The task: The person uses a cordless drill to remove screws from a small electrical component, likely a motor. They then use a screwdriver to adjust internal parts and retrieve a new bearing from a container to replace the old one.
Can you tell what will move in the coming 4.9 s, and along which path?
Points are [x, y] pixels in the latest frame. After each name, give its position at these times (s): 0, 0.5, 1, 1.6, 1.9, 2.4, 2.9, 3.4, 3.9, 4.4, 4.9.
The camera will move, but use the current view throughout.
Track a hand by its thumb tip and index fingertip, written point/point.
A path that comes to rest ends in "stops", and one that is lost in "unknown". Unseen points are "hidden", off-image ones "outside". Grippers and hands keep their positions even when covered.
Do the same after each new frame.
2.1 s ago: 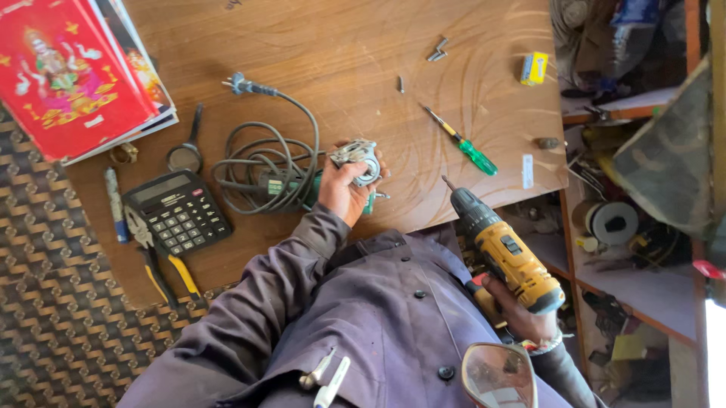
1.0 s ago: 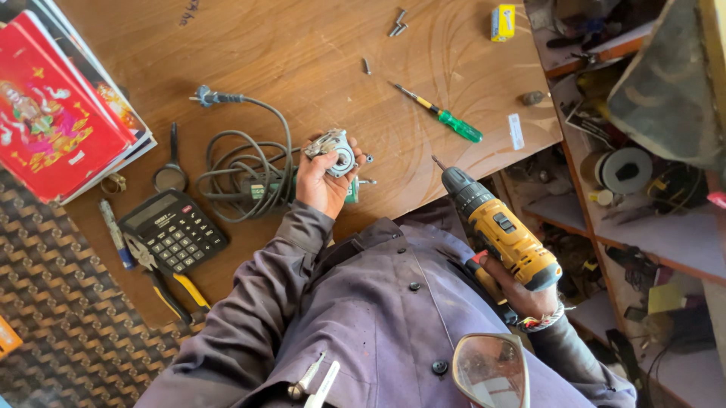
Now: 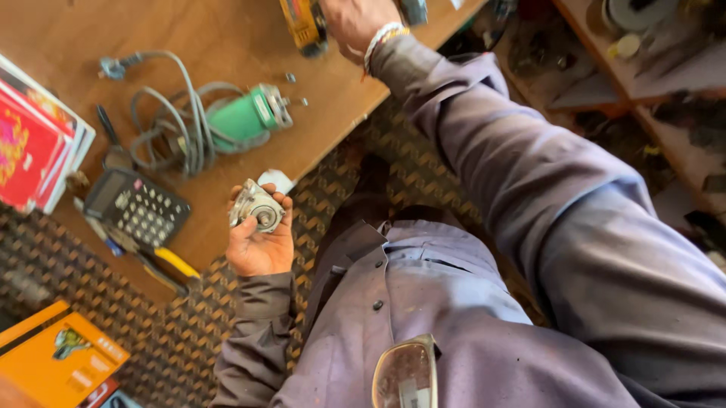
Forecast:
yellow and black cordless drill: [312, 20] [230, 144] hidden hidden hidden hidden hidden hidden hidden hidden hidden
silver metal gear housing: [256, 209] [273, 196] [277, 195] [268, 214] [284, 224] [326, 204] [327, 165] [336, 150] [316, 116] [270, 170] [296, 149]
left hand: [250, 218]/[236, 186] [270, 206]/[262, 180] [272, 203]/[263, 175] [263, 222]/[257, 197] [279, 231]/[268, 204] [328, 220]/[325, 183] [327, 175]/[324, 152] [335, 160]/[337, 134] [304, 128]/[327, 83] [182, 155]/[252, 120] [242, 136]/[297, 111]
right hand: [337, 25]/[327, 6] [491, 206]/[508, 200] [462, 233]/[471, 220] [453, 222]/[462, 210] [455, 214]/[465, 202] [403, 169]/[409, 159] [338, 111]/[347, 107] [370, 117]/[371, 109] [470, 126]/[465, 117] [339, 225]/[337, 214] [352, 186]/[355, 166]

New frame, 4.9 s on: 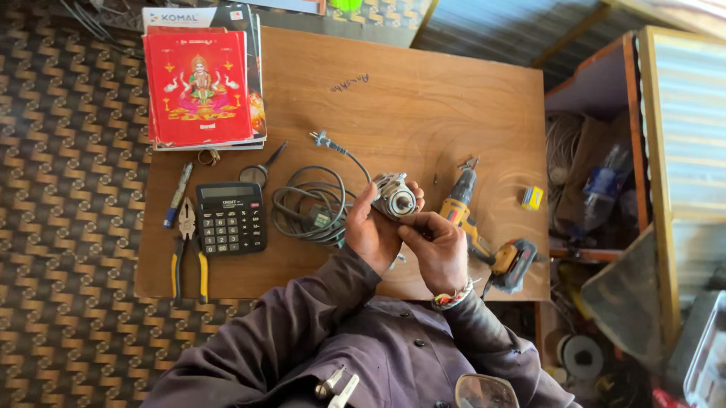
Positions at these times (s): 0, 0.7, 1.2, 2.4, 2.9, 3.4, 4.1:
yellow and black cordless drill: [467, 224] [467, 224] [467, 224] [467, 224] [467, 224] [495, 199] [462, 266]
silver metal gear housing: [395, 197] [395, 203] [397, 207] [386, 216] [388, 225] [381, 216] [369, 217]
left hand: [368, 182]/[404, 180] [374, 193]/[399, 190] [375, 194]/[402, 191] [363, 204]/[392, 199] [374, 192]/[398, 188] [362, 203]/[387, 203] [349, 195]/[376, 201]
right hand: [403, 230]/[406, 221] [397, 222]/[409, 227] [416, 216]/[419, 206] [424, 214]/[425, 203] [421, 230]/[419, 212] [457, 218]/[469, 198] [458, 273]/[479, 246]

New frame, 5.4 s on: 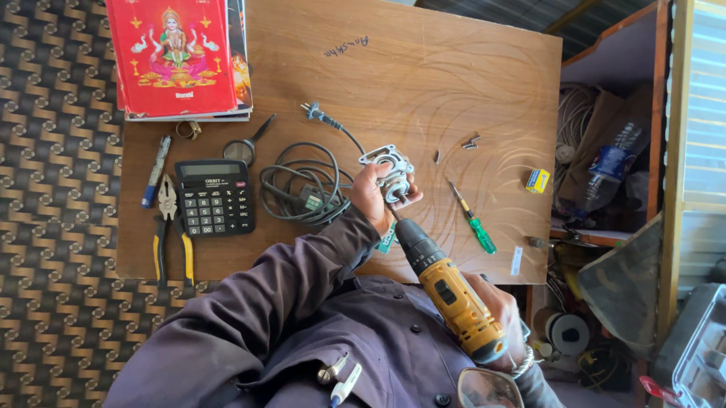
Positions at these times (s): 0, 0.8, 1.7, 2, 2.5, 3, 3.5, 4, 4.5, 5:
silver metal gear housing: [388, 173] [381, 177] [386, 187] [388, 189] [388, 189] [387, 189] [387, 191] stops
left hand: [385, 165]/[402, 165] [376, 168]/[394, 170] [381, 169]/[396, 175] [383, 172]/[400, 180] [383, 174]/[400, 181] [383, 180]/[397, 185] [388, 181]/[398, 185] [388, 182]/[398, 186] stops
right hand: [447, 313]/[450, 285] [435, 308]/[443, 275] [455, 310]/[459, 278] [453, 308]/[459, 273] [454, 307]/[457, 269] [450, 309]/[456, 274] [449, 309]/[451, 276] [442, 311]/[451, 277] [442, 312]/[449, 274] [444, 312]/[453, 270]

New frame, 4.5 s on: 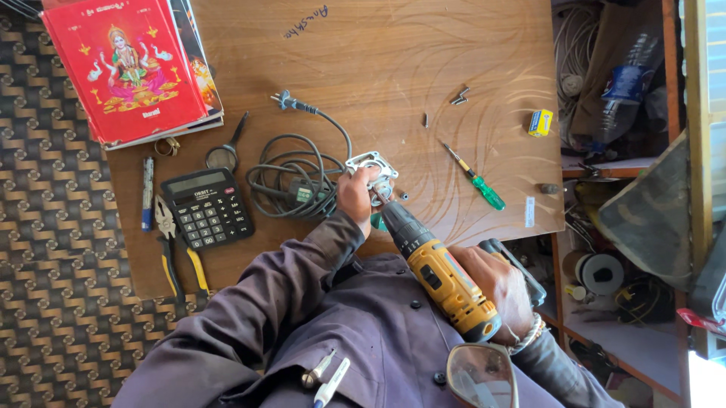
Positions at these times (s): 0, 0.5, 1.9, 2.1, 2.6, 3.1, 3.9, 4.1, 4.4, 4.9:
silver metal gear housing: [373, 178] [372, 180] [354, 176] [357, 178] [357, 178] [352, 180] [339, 184] [337, 185] [337, 186] [333, 196]
left hand: [372, 169]/[382, 170] [373, 171]/[383, 172] [337, 156]/[366, 161] [340, 159]/[368, 164] [342, 163]/[368, 165] [339, 169]/[365, 168] [324, 176]/[350, 171] [321, 177]/[349, 172] [324, 178]/[352, 175] [319, 188]/[347, 183]
right hand: [438, 293]/[439, 254] [438, 293]/[442, 250] [450, 304]/[450, 262] [447, 299]/[449, 258] [446, 299]/[447, 259] [445, 293]/[446, 261] [442, 286]/[441, 259] stops

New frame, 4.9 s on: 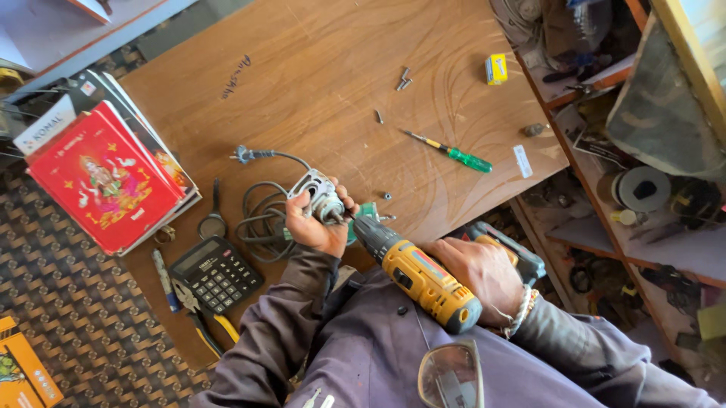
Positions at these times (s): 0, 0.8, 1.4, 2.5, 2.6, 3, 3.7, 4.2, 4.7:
yellow and black cordless drill: [422, 277] [434, 269] [425, 277] [423, 273] [425, 268] [456, 258] [459, 268] [442, 266] [436, 277]
silver metal gear housing: [320, 197] [318, 194] [323, 183] [333, 168] [331, 169] [337, 160] [342, 183] [331, 175] [331, 175]
left hand: [302, 193]/[333, 181] [304, 186]/[328, 179] [317, 176]/[337, 173] [328, 156]/[350, 159] [322, 152]/[346, 157] [334, 130]/[342, 149] [353, 156]/[328, 156] [407, 232]/[422, 213] [384, 274]/[402, 251]
right hand: [430, 279]/[421, 250] [433, 285]/[424, 246] [424, 277]/[424, 255] [418, 279]/[418, 250] [420, 280]/[420, 247] [434, 272]/[432, 253] [432, 280]/[435, 257] [423, 275]/[423, 250] [433, 289]/[425, 258]

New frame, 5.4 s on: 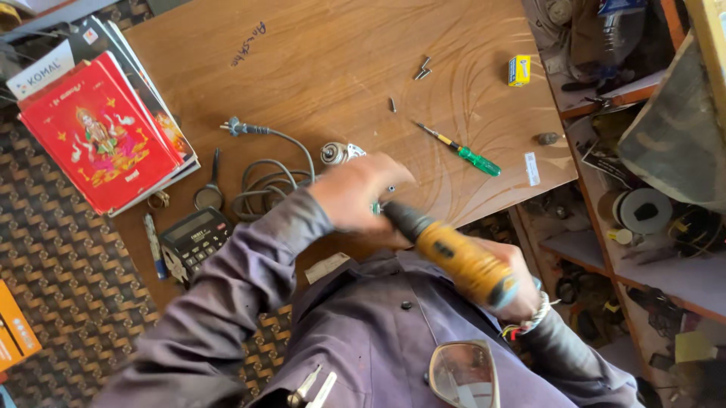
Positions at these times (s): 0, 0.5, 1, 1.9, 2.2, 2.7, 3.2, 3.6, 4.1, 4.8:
yellow and black cordless drill: [456, 256] [467, 246] [485, 240] [477, 280] [476, 279] [472, 286] [479, 277] [475, 286] [467, 294] [477, 285]
silver metal gear housing: [340, 154] [346, 163] [330, 157] [346, 179] [346, 182] [349, 188] [347, 172] [347, 176] [353, 184] [336, 195]
left hand: [387, 224]/[405, 180] [349, 175]/[335, 145] [308, 155]/[327, 136] [350, 166]/[371, 160] [357, 170]/[374, 169] [361, 169]/[372, 176] [353, 164]/[367, 162] [357, 166]/[371, 165] [362, 172]/[373, 173] [322, 175]/[353, 187]
right hand: [452, 283]/[449, 251] [456, 275]/[456, 256] [466, 271]/[469, 245] [459, 299]/[459, 241] [459, 299]/[457, 243] [468, 300]/[460, 246] [454, 306]/[451, 261] [452, 309]/[451, 265] [449, 310]/[443, 265] [464, 310]/[461, 257]

